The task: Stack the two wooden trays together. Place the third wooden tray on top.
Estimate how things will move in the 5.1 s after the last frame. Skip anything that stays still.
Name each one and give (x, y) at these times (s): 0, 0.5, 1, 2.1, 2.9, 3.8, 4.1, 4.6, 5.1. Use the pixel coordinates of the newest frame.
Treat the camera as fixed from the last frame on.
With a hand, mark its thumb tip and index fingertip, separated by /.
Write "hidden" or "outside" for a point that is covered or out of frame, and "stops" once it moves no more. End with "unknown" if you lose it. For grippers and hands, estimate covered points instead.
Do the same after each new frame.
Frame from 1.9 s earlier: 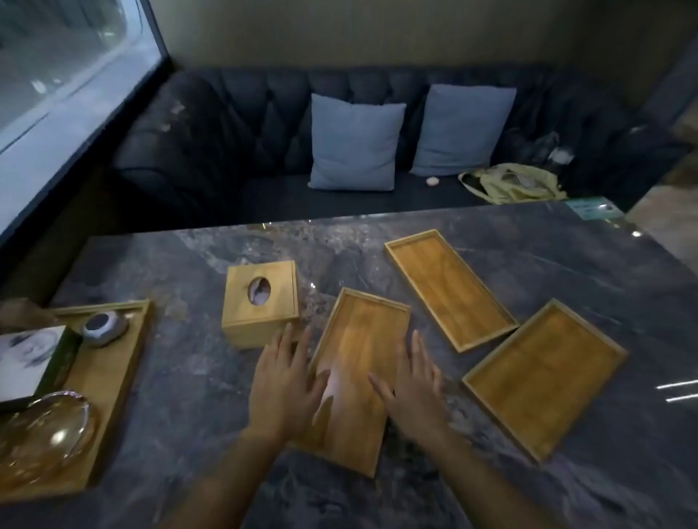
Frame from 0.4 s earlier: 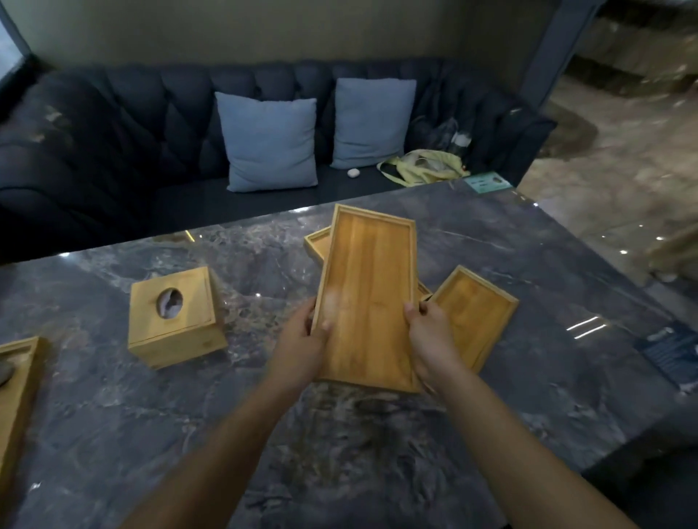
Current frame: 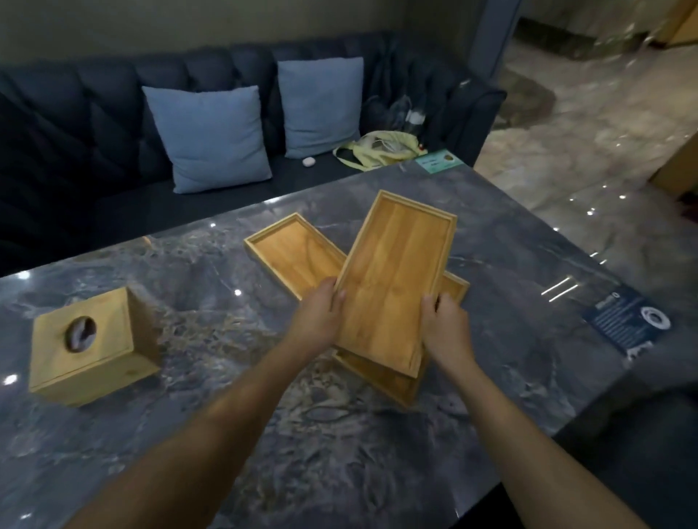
rectangular wooden tray: (395, 281) (411, 319) (417, 323) (436, 324) stops
rectangular wooden tray: (305, 262) (305, 262) (305, 262) (305, 262) (305, 262) (309, 265) (356, 230) (440, 290) (436, 310)
left hand: (343, 287)/(345, 282) (369, 312)/(362, 318) (381, 335)/(379, 334) (394, 394)/(395, 387) (335, 295)/(329, 300) (295, 295)/(298, 296) (329, 267)/(329, 260) (407, 311)/(408, 317) (402, 331)/(401, 344)
right hand: (427, 289)/(423, 308) (437, 331)/(437, 346) (443, 332)/(448, 346) (475, 418)/(477, 405) (383, 294)/(387, 280) (346, 257)/(344, 270) (396, 250)/(396, 271) (479, 314)/(481, 337) (473, 332)/(480, 341)

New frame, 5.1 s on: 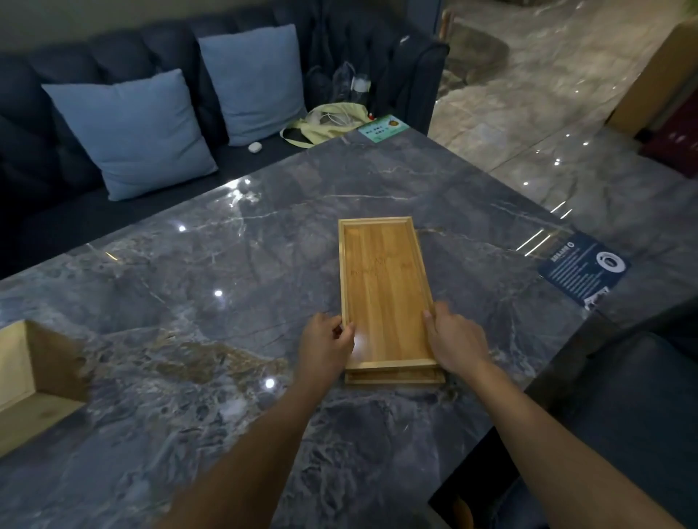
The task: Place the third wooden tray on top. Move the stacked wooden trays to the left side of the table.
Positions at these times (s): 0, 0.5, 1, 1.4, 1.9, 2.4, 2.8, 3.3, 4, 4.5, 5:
rectangular wooden tray: (385, 290) (388, 292) (390, 298) (390, 299) (389, 299) (342, 279) (114, 288) outside outside outside outside
left hand: (349, 319)/(350, 332) (371, 399)/(382, 341) (355, 381)/(354, 368) (369, 384)/(360, 350) (349, 298)/(349, 291) (296, 283)/(307, 264) (17, 324)/(37, 292) outside outside outside outside
right hand: (425, 308)/(435, 315) (420, 379)/(427, 340) (433, 386)/(432, 372) (430, 382)/(432, 353) (426, 299)/(418, 292) (383, 275)/(372, 266) (166, 272)/(162, 264) outside outside outside outside

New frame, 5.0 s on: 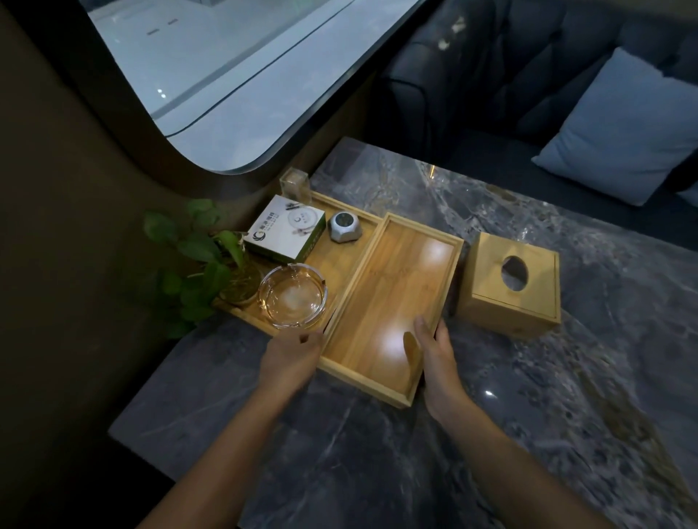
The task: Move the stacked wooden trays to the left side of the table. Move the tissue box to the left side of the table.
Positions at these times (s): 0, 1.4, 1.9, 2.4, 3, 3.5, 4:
wooden tissue box: (511, 284) (506, 284) (497, 211) (254, 279) (217, 405) (240, 383) (241, 374)
left hand: (316, 325)/(315, 359) (495, 271)/(479, 269) (477, 207)/(474, 197) (212, 290)/(212, 264) (193, 417)/(190, 402) (235, 411)/(166, 399) (229, 391)/(176, 378)
right hand: (416, 314)/(426, 305) (529, 287)/(530, 282) (526, 224)/(525, 209) (282, 300)/(284, 273) (236, 407)/(238, 378) (264, 390)/(269, 386) (263, 388)/(280, 381)

